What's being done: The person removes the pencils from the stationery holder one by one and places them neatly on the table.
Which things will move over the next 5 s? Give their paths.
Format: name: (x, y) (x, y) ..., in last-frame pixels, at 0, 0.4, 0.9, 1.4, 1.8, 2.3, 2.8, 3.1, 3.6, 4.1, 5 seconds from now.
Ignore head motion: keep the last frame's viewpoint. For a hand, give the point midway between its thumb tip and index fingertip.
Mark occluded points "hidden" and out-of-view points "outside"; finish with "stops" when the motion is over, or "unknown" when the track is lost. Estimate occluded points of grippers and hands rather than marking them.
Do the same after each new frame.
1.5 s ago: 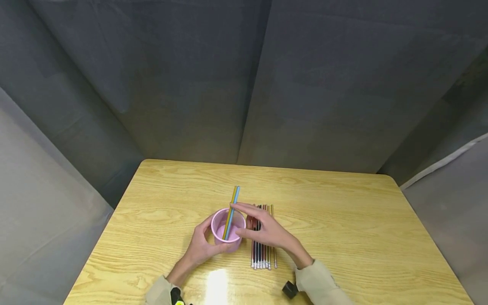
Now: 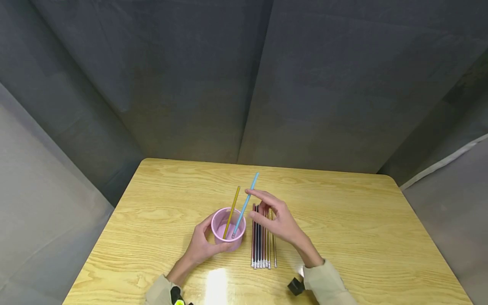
light blue pencil: (246, 206) (254, 202) (266, 209) (278, 217) (284, 223) (282, 229) (280, 233) (279, 234) stops
right hand: (260, 202) (266, 198) (275, 201) (287, 208) (291, 213) (288, 219) (286, 222) (285, 222) (286, 222) (279, 219) (258, 215)

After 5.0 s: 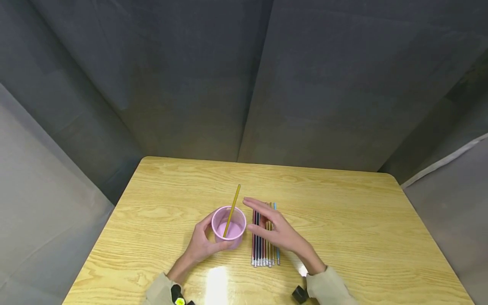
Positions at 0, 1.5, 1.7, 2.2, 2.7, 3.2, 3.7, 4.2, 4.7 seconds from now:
yellow pencil: (232, 211) (235, 209) (238, 207) (250, 200) (267, 201) (274, 219) (281, 228) (282, 230) hidden
right hand: (258, 213) (251, 205) (255, 201) (267, 191) (277, 193) (282, 210) (288, 219) (290, 221) unknown

